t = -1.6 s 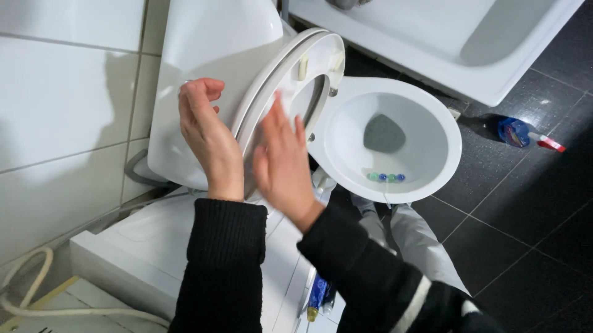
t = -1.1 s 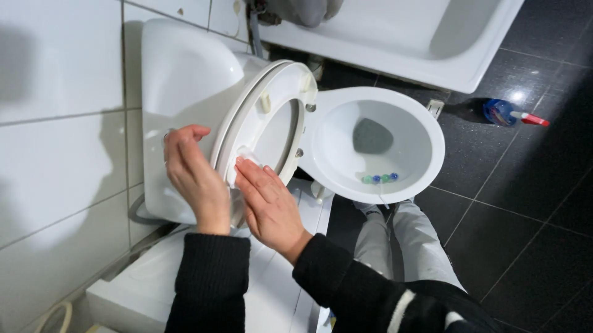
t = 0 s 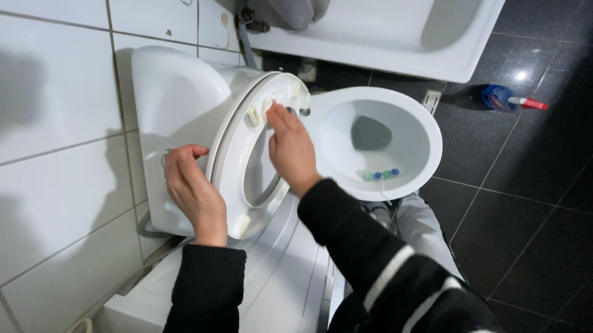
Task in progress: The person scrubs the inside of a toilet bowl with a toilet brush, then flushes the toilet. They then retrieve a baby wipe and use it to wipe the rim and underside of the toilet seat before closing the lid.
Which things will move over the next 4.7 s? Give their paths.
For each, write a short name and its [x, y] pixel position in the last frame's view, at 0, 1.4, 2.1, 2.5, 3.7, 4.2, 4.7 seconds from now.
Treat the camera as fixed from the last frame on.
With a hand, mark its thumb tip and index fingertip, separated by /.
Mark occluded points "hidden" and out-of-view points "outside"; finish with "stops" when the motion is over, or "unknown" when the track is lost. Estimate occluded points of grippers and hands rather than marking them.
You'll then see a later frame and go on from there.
white baby wipe: [271, 104] hidden hidden [273, 117] [223, 156] hidden hidden
right hand: [275, 134]/[264, 113] [285, 117]/[278, 104] [285, 118]/[279, 103] [287, 108]/[282, 91] [265, 134]/[264, 127] [271, 122]/[266, 116] [255, 167]/[244, 157]

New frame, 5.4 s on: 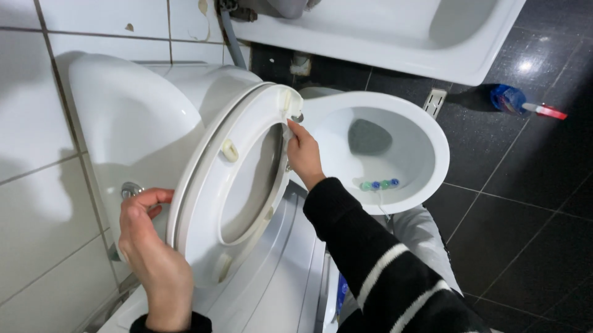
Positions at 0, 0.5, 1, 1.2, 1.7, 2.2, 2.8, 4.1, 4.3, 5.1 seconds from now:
white toilet seat ring: [246, 185] [245, 179] [244, 180] [245, 182] [248, 181] [249, 187] [250, 188] [242, 193] [238, 194] [233, 208]
left hand: [130, 212]/[171, 199] [128, 214]/[167, 203] [127, 219]/[165, 203] [131, 218]/[164, 201] [139, 219]/[157, 201] [143, 220]/[164, 202] [139, 216]/[167, 197] [130, 212]/[165, 197] [134, 215]/[165, 199] [129, 215]/[162, 205]
right hand: [296, 138]/[288, 120] [295, 119]/[287, 109] [291, 141]/[282, 142] [291, 130]/[290, 119] [288, 165]/[282, 152] [287, 160]/[282, 144] [282, 216]/[270, 203] [283, 196]/[279, 185] [277, 192]/[279, 187] [272, 219]/[268, 216]

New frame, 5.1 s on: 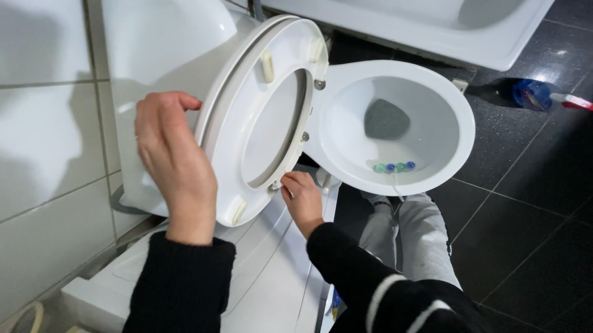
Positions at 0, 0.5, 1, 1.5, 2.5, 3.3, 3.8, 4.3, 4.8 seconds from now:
white toilet seat ring: [270, 126] [260, 132] [263, 137] [263, 133] [263, 132] [264, 133] [257, 126] [250, 125] [245, 127]
left hand: [164, 106]/[194, 113] [159, 104]/[193, 113] [161, 101]/[189, 113] [164, 101]/[190, 112] [169, 99]/[189, 111] [170, 99]/[189, 110] [170, 95]/[190, 109] [158, 99]/[182, 113] [163, 102]/[185, 117]
right hand: [286, 186]/[283, 181] [271, 203]/[262, 200] [267, 200]/[266, 195] [261, 198]/[263, 191] [253, 218]/[249, 210] [269, 207]/[266, 199] [283, 171]/[274, 166] [285, 85]/[285, 92] [322, 94]/[317, 98]

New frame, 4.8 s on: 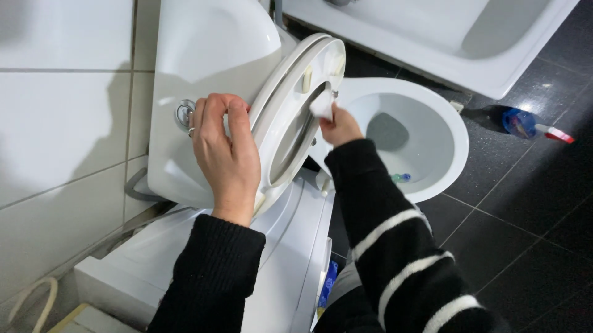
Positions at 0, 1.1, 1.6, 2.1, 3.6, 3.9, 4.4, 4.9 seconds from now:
white toilet seat ring: [296, 128] [288, 122] [291, 127] [296, 133] [394, 181] [400, 153] [391, 151] [391, 151]
white toilet lid: [272, 81] [272, 81] [272, 81] [272, 81] [272, 81] [272, 81] [272, 81] [295, 134]
left hand: [235, 100]/[244, 114] [236, 95]/[243, 110] [234, 96]/[242, 109] [227, 101]/[240, 105] [424, 233]/[407, 203] [477, 220]/[444, 186] [403, 179]/[398, 171] [276, 210]/[254, 206]
right hand: [335, 101]/[330, 105] [299, 174]/[288, 168] [335, 99]/[325, 97] [292, 182]/[281, 174] [464, 240]/[464, 232] [510, 244]/[508, 236] [503, 235]/[501, 225] [492, 213]/[497, 204]

